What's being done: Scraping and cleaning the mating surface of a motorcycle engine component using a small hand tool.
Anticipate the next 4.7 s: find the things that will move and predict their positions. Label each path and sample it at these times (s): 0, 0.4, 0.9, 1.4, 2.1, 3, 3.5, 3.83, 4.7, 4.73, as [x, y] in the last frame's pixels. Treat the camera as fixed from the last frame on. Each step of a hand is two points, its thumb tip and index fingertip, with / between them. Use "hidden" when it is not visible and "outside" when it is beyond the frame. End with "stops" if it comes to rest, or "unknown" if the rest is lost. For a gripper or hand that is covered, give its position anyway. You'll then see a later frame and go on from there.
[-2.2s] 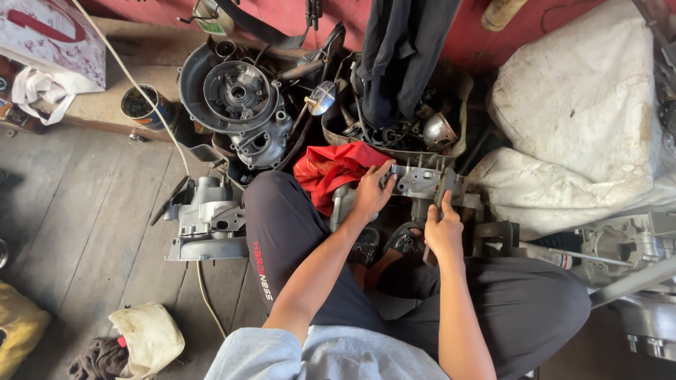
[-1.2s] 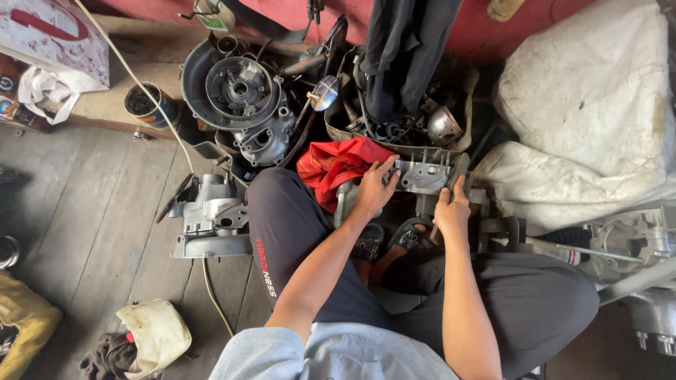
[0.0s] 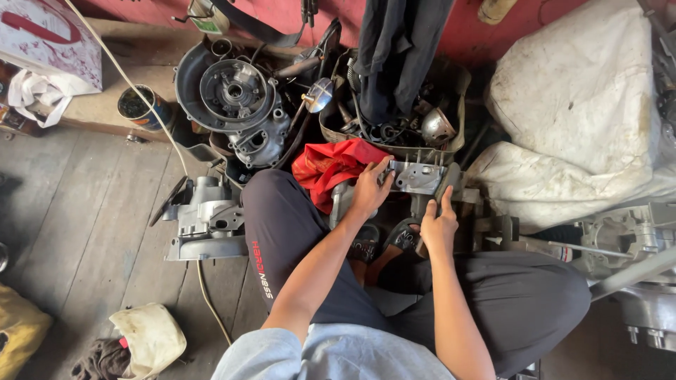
flat metal file with brown handle: [438, 209] [438, 206] [442, 206] [439, 204] [441, 204] [438, 207] [424, 218] [424, 217] [424, 213] [430, 208]
right hand: [434, 202]/[449, 189] [435, 198]/[448, 186] [441, 196]/[453, 186] [436, 194]/[450, 183] [439, 193]/[452, 183] [433, 198]/[448, 187] [419, 213]/[437, 200] [423, 209]/[441, 195] [423, 207]/[442, 195] [425, 204]/[445, 191]

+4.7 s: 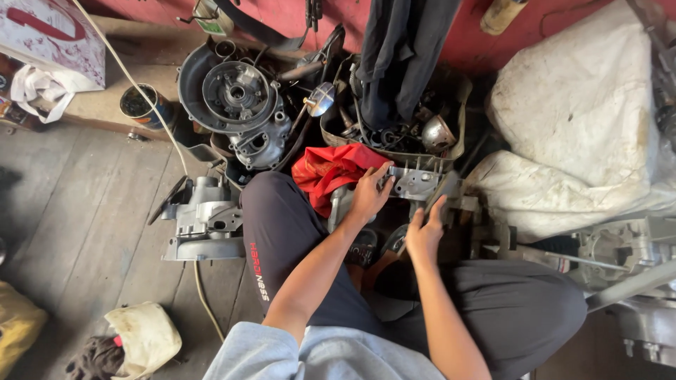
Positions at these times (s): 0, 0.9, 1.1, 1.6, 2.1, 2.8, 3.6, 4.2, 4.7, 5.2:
flat metal file with brown handle: [427, 214] [437, 212] [428, 222] [420, 221] [431, 216] [436, 222] [440, 207] [444, 206] [443, 215] [439, 221]
right hand: [423, 210]/[442, 198] [431, 208]/[451, 196] [422, 215]/[441, 202] [417, 218]/[439, 205] [425, 210]/[445, 197] [427, 217]/[445, 203] [437, 205]/[450, 189] [440, 202]/[454, 190] [437, 209]/[452, 195] [432, 216]/[449, 200]

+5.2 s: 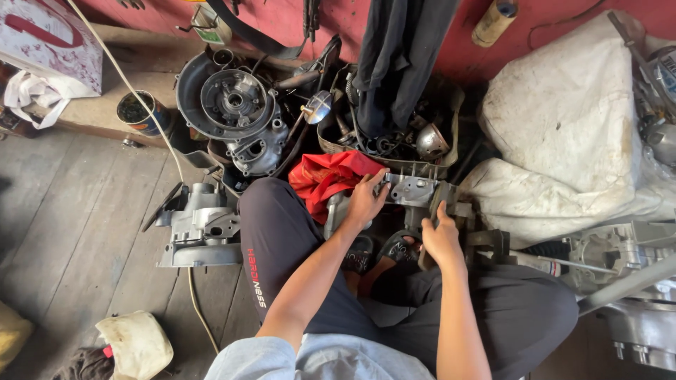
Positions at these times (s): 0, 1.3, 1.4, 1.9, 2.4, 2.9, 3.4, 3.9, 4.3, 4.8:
flat metal file with brown handle: [435, 226] [420, 229] [426, 221] [428, 215] [421, 226] [429, 219] [431, 218] [423, 225] [429, 220] [432, 218]
right hand: [428, 220]/[444, 205] [411, 224]/[434, 208] [419, 217]/[441, 203] [415, 215]/[444, 195] [417, 217]/[436, 206] [424, 210]/[442, 198] [430, 211]/[449, 199] [422, 219]/[440, 207] [429, 212]/[444, 202] [430, 208]/[448, 197]

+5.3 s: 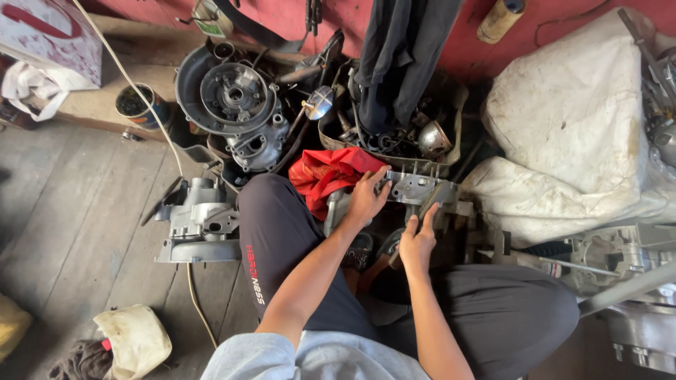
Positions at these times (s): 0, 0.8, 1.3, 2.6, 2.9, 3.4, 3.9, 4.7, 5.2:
flat metal file with brown handle: [417, 226] [427, 222] [433, 222] [436, 221] [439, 220] [437, 222] [434, 225] [439, 222] [440, 223]
right hand: [414, 219]/[433, 207] [422, 216]/[439, 202] [430, 214]/[447, 202] [431, 212]/[448, 203] [436, 212]/[451, 201] [433, 215]/[445, 203] [430, 216]/[444, 203] [437, 214]/[449, 203] [437, 214]/[449, 202]

